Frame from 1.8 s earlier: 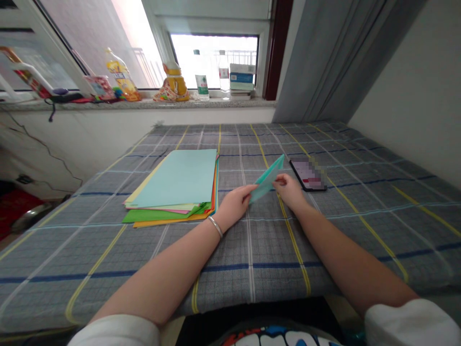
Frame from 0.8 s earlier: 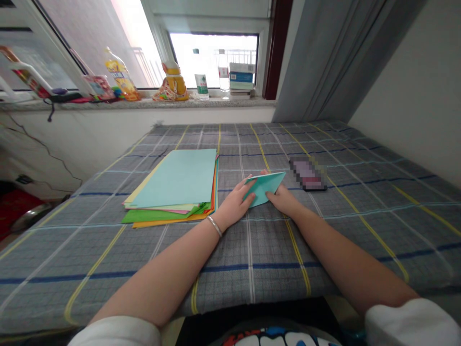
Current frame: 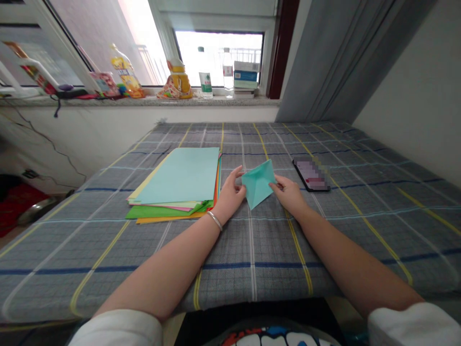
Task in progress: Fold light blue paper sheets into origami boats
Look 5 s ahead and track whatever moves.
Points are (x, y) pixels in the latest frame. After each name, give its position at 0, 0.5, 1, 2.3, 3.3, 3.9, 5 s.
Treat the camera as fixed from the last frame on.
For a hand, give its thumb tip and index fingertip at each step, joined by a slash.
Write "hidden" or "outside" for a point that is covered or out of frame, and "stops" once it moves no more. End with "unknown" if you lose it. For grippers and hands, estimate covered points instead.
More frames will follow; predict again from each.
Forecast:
light blue folded paper: (259, 183) (259, 182) (260, 192) (260, 195) (258, 195) (263, 196) (261, 200)
left hand: (244, 187)/(243, 168) (245, 188)/(245, 168) (245, 189)/(254, 180) (243, 192)/(247, 183) (242, 193)/(247, 186) (263, 203)/(261, 187) (260, 192)/(261, 182)
right hand: (270, 185)/(266, 177) (270, 182)/(266, 178) (272, 187)/(272, 188) (279, 191)/(275, 191) (276, 194)/(274, 198) (278, 194)/(274, 198) (265, 195)/(259, 183)

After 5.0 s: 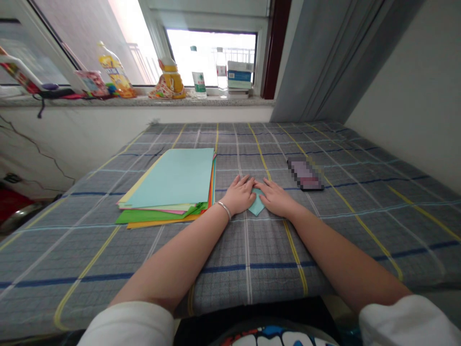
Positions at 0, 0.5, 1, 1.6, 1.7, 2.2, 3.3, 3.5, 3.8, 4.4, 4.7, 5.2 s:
left hand: (254, 193)/(256, 182) (250, 199)/(252, 186) (245, 203)/(243, 189) (245, 206)/(234, 206) (244, 205)/(233, 205) (248, 206)/(248, 192) (252, 214)/(254, 193) (252, 214)/(254, 192) (252, 212)/(257, 195) (253, 211)/(256, 196) (251, 204)/(255, 200) (249, 206)/(246, 207)
right hand: (260, 196)/(254, 184) (265, 196)/(260, 185) (270, 198)/(265, 189) (278, 201)/(271, 199) (279, 201)/(273, 201) (262, 208)/(258, 195) (259, 214)/(254, 206) (258, 213)/(253, 206) (259, 212)/(254, 210) (259, 208)/(256, 209) (263, 201)/(258, 202) (257, 209)/(256, 207)

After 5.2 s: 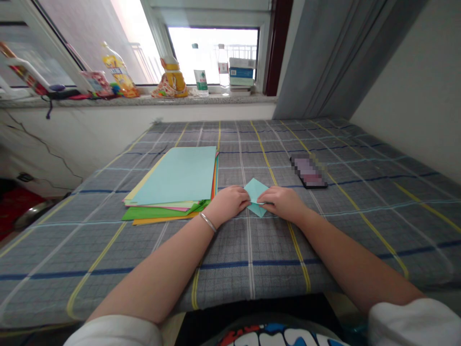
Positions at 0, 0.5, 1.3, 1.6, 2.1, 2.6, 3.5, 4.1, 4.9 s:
left hand: (251, 204)/(249, 204) (253, 199)/(247, 204) (253, 195)/(246, 203) (254, 196)/(246, 204) (253, 196)/(246, 202) (239, 194)/(236, 199) (230, 196)/(231, 199) (241, 192)/(234, 195) (245, 190)/(242, 190)
right hand: (260, 206)/(258, 205) (263, 200)/(265, 201) (283, 200)/(283, 201) (283, 202)/(283, 204) (262, 195)/(265, 197) (261, 190)/(265, 196) (261, 188)/(265, 192) stops

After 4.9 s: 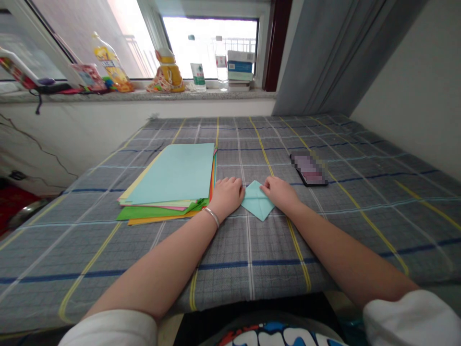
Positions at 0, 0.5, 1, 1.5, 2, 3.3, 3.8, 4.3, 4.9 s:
left hand: (245, 188)/(241, 189) (256, 192)/(258, 181) (259, 192)/(258, 181) (263, 193)/(259, 181) (263, 193)/(258, 181) (259, 193)/(256, 180) (234, 197)/(235, 197) (235, 195)/(235, 196) (234, 195)/(229, 198)
right hand: (262, 186)/(266, 189) (263, 186)/(266, 189) (273, 194)/(282, 200) (275, 198)/(282, 202) (267, 195)/(280, 200) (261, 197)/(262, 196) (262, 198)/(259, 194) (260, 197)/(258, 179) (260, 197)/(259, 189)

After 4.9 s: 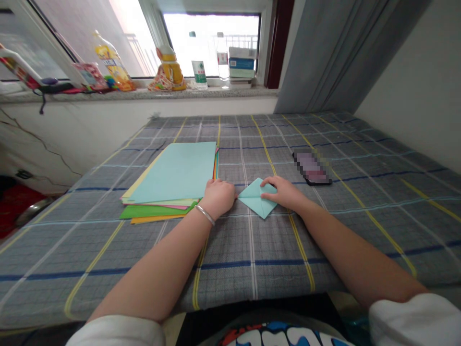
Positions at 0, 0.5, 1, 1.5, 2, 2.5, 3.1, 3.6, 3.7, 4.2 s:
left hand: (236, 194)/(231, 197) (262, 197)/(262, 182) (259, 199)/(264, 183) (262, 192)/(263, 181) stops
right hand: (263, 196)/(262, 188) (266, 191)/(264, 181) (269, 189)/(266, 185) (269, 186)/(264, 188) (261, 193)/(263, 185) (267, 195)/(269, 183) (282, 196)/(279, 184) (290, 191)/(280, 182) (285, 184)/(277, 181) (261, 194)/(261, 192)

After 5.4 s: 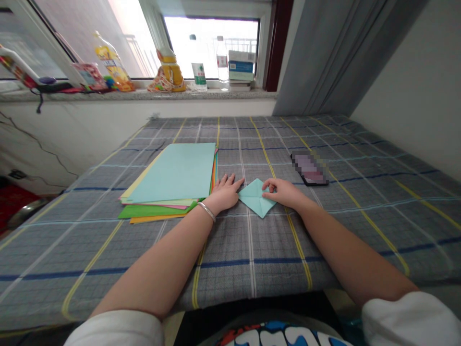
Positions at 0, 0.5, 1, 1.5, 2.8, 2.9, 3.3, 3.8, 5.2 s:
light blue folded paper: (257, 197) (262, 198) (262, 198) (261, 200) (257, 177) (259, 177) (258, 171) (257, 189) (258, 198)
left hand: (233, 195)/(243, 179) (255, 199)/(257, 184) (253, 197)/(254, 183) (252, 193)/(254, 182) (245, 184)/(253, 174) (244, 184)/(254, 174) (245, 176)/(247, 178) (240, 180)/(245, 177) (247, 202)/(253, 193)
right hand: (264, 196)/(264, 192) (270, 195)/(270, 187) (267, 192)/(272, 192) (265, 189)/(269, 192) (269, 183)/(268, 184) (270, 182)/(270, 175) (276, 172)/(274, 166) (270, 181)/(266, 177) (271, 195)/(262, 195)

